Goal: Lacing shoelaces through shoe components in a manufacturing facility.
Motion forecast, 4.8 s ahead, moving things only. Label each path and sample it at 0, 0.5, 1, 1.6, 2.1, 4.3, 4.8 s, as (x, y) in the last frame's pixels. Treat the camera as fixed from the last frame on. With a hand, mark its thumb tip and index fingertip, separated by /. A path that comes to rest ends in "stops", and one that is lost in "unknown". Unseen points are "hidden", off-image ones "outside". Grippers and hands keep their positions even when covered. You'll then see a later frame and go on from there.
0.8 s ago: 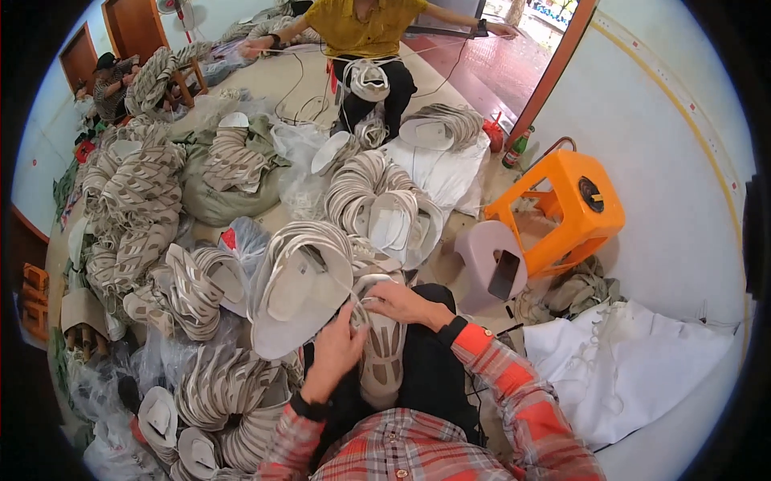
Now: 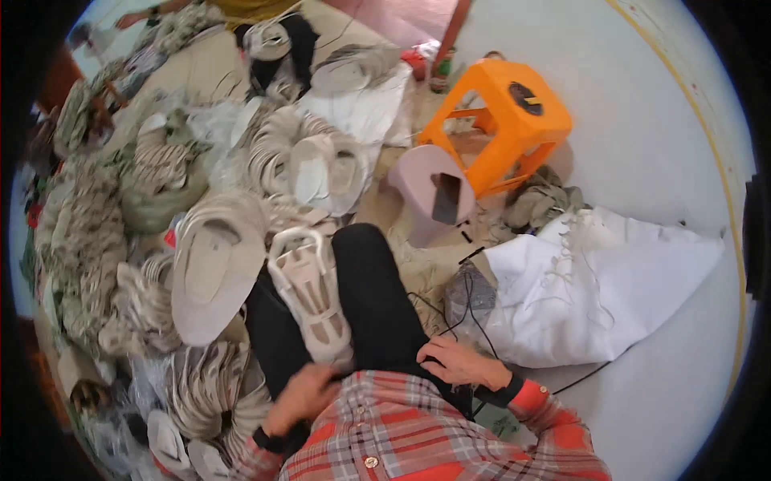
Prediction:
small bunch of cream shoelaces: (417, 267) (417, 267) (399, 254) (584, 176) (542, 218) (381, 372) (347, 370)
tangled bundle of cream shoelaces: hidden hidden hidden (410, 342) (410, 342) hidden (511, 304)
left hand: (333, 379)/(332, 368) (298, 371)/(303, 369) (288, 366)/(290, 369) (394, 262)/(375, 220) (247, 341)/(252, 337) (294, 402)/(293, 389) (274, 380)/(277, 371)
right hand: (426, 365)/(423, 360) (427, 303)/(425, 305) (419, 287)/(425, 285) (544, 204)/(526, 207) (680, 160)/(674, 151) (430, 333)/(432, 335) (549, 269)/(540, 261)

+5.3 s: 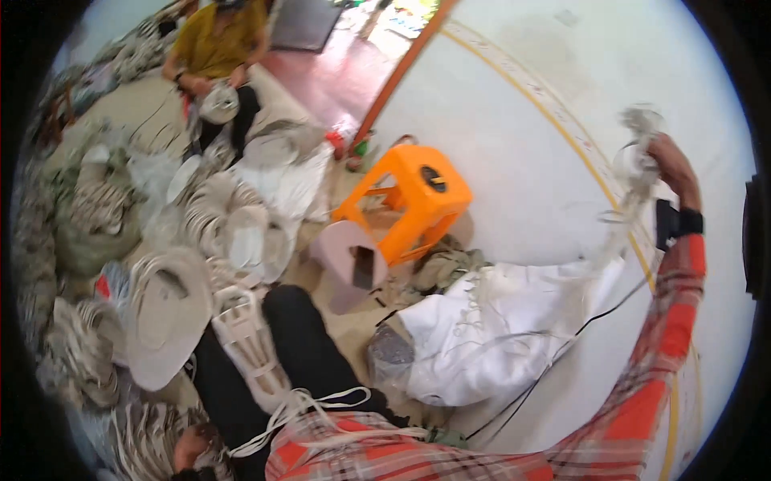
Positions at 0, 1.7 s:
tangled bundle of cream shoelaces: (636, 162) (154, 372)
left hand: (207, 441)/(207, 435) (160, 401)/(150, 348)
right hand: (643, 141)/(634, 137) (309, 338)/(296, 321)

